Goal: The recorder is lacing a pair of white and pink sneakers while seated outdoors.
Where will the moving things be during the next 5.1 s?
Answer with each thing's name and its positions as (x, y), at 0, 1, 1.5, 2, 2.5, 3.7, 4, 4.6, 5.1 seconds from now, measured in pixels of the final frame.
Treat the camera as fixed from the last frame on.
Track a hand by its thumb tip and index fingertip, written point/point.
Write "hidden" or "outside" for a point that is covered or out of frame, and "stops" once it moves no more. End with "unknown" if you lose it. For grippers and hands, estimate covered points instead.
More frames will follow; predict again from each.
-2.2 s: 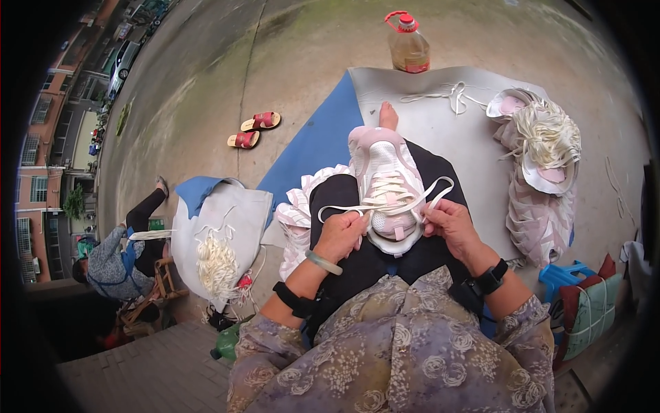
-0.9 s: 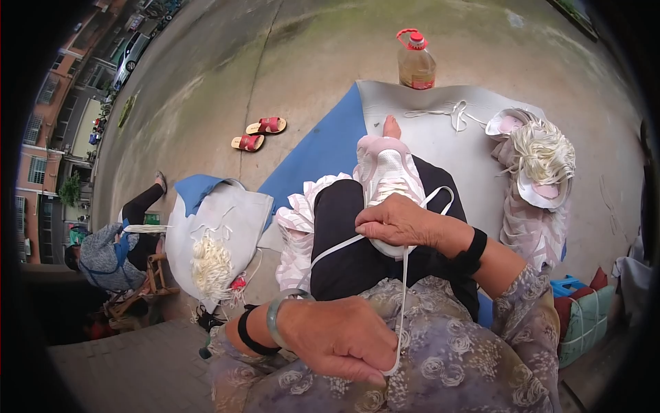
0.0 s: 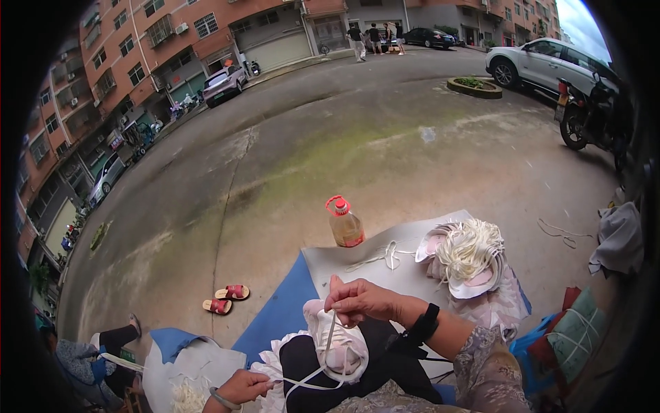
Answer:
white shoelace: (332, 356) (337, 335) (337, 340) (337, 340) (339, 341) (339, 337) stops
left hand: (273, 388)/(270, 393) (299, 344)/(299, 353) (317, 360)/(316, 360) (319, 370)/(318, 370) (316, 373)/(315, 375) (323, 354)/(320, 356) (324, 354)/(322, 354) (324, 354)/(321, 357) (325, 361)/(323, 361)
right hand: (335, 306)/(327, 310) (382, 331)/(383, 333) (365, 341)/(364, 342) (365, 342)/(368, 344) (360, 346)/(367, 344) (339, 356)/(338, 359) (336, 357)/(334, 359) stops

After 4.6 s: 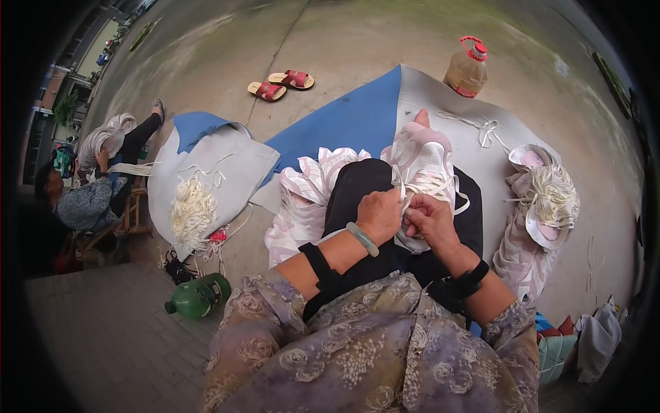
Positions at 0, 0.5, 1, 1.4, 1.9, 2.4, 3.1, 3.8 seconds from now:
white shoelace: (425, 186) (425, 188) (424, 184) (426, 192) (433, 193) (425, 188) (426, 195) (428, 199)
left hand: (400, 201)/(394, 203) (397, 211)/(392, 210) (396, 204)/(394, 202) (401, 209)/(393, 204) (411, 203)/(416, 192) (427, 214)/(430, 212) (341, 237)/(339, 243) (268, 229)/(272, 231)
right hand: (408, 211)/(405, 208) (408, 210)/(404, 209) (403, 205)/(404, 206) (481, 240)/(482, 244) (465, 223)/(471, 219) (437, 223)/(444, 217) (436, 224)/(447, 203) (465, 212)/(459, 211)

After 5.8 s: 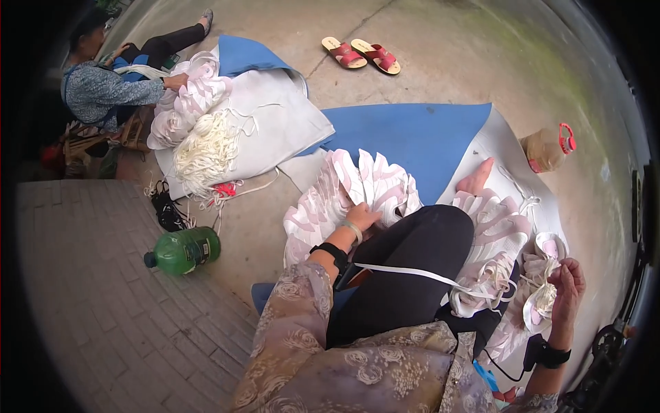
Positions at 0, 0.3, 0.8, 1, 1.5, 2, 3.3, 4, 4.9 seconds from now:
stack of unlaced white and pink sneaker uppers: (345, 196) (350, 193) (353, 191) (356, 193) (351, 195) (353, 196) (348, 204) (345, 190) (377, 163)
long white bundling cord: (412, 272) (412, 272) (412, 272) (412, 272) (412, 272) (412, 272) (412, 272) (412, 272) (434, 249)
left hand: (376, 212)/(366, 210) (383, 200)/(357, 189) (399, 217)/(402, 192) (399, 221)/(408, 205) (386, 214)/(369, 190) (390, 210)/(385, 193) (362, 224)/(359, 222) (368, 260)/(363, 230) (379, 204)/(380, 210)
right hand: (569, 266)/(565, 261) (556, 298)/(555, 295) (541, 295)/(539, 296) (535, 298)/(533, 298) (528, 301)/(525, 302) (528, 303)/(525, 304) (520, 307)/(517, 308) (517, 311)/(512, 309) (513, 310)/(510, 310)

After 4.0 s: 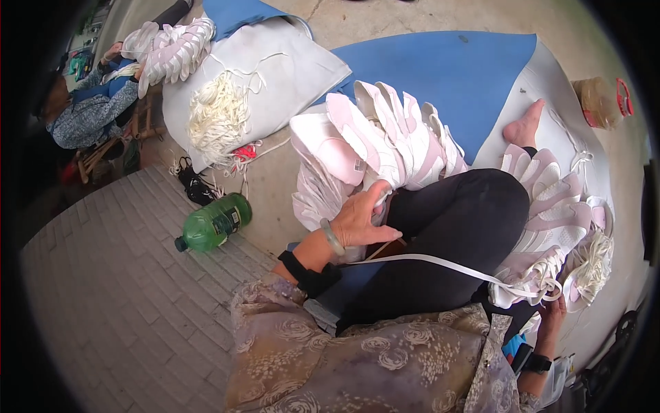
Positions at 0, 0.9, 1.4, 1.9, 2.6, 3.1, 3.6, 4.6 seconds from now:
stack of laced white and pink sneaker uppers: (541, 227) (541, 227) (561, 306) (563, 296) (482, 175) (512, 157) (481, 132) (375, 143)
white shoelace: (539, 277) (539, 277) (544, 265) (546, 253) (473, 156) (466, 127) (451, 84) hidden
stack of unlaced white and pink sneaker uppers: (366, 145) (412, 126) (570, 221) (588, 218) (570, 133) (623, 170) (350, 60) (316, 66)
long white bundling cord: (433, 259) (471, 243) (551, 346) (561, 340) (530, 284) hidden hidden hidden
left hand: (395, 235)/(389, 196) (400, 177)/(402, 182) (520, 296)/(500, 269) (555, 290)/(507, 266) (496, 199)/(486, 206) unknown
right hand: (557, 293)/(553, 289) (553, 289)/(551, 289) (549, 290)/(545, 289) (559, 293)/(542, 281) (531, 198)/(506, 198) (550, 207)/(538, 180) (528, 184)/(522, 173) (580, 233)/(570, 226)

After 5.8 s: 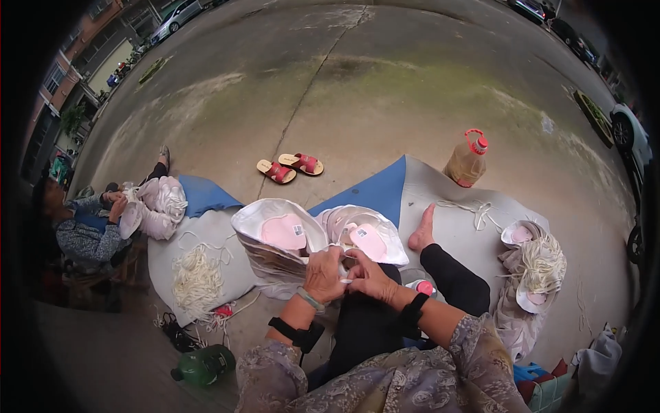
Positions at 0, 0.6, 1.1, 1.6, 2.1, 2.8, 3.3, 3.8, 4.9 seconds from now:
stack of unlaced white and pink sneaker uppers: (309, 240) (303, 250) (304, 249) (323, 237) (283, 232) (313, 279) (320, 284) (319, 284) (331, 277)
long white bundling cord: (345, 271) (342, 251) (337, 255) (368, 224) (326, 212) hidden hidden hidden hidden
left hand: (347, 272)/(342, 253) (344, 269)/(346, 264) (352, 280)/(347, 280) (303, 307)/(302, 305) (264, 297)/(255, 308) (293, 318)/(294, 327) (298, 324)/(290, 324) (296, 323)/(298, 320) (290, 326)/(269, 282)
right hand: (349, 286)/(343, 259) (352, 280)/(356, 273) (348, 269)/(351, 261) (369, 242)/(376, 244) (336, 212)/(343, 221) (366, 259)/(363, 256) (360, 282)/(360, 277) (332, 271)/(355, 277) (369, 279)/(362, 264)

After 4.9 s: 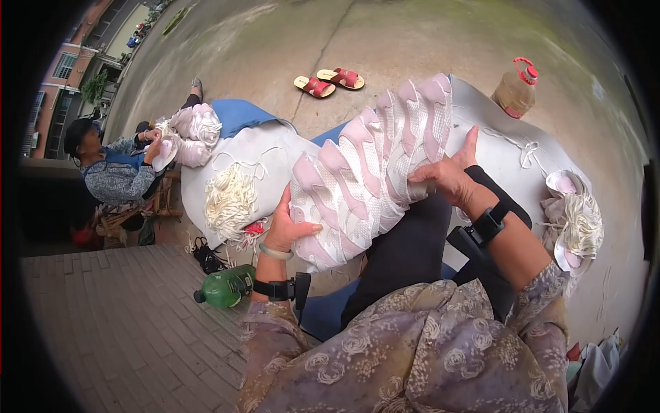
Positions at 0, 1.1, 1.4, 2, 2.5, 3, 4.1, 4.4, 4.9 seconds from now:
stack of unlaced white and pink sneaker uppers: (369, 170) (328, 149) (357, 171) (352, 194) (353, 182) stops
single unlaced white and pink sneaker upper: hidden hidden hidden (391, 157) (430, 145) (459, 169) (461, 205) stops
left hand: (319, 227)/(301, 180) (279, 210)/(258, 176) (310, 208)/(309, 185) (338, 224)/(312, 211) (403, 183)/(396, 171) (415, 192)/(403, 201) (424, 247)/(418, 250) (441, 215)/(438, 213) (451, 162)/(445, 165)
right hand: (411, 178)/(404, 163) (376, 137)/(365, 125) (383, 162)/(385, 155) (379, 204)/(385, 194) (430, 161)/(423, 145) (486, 182)/(469, 153) (481, 233)/(471, 215) (485, 230)/(478, 211) (481, 225)/(472, 206)

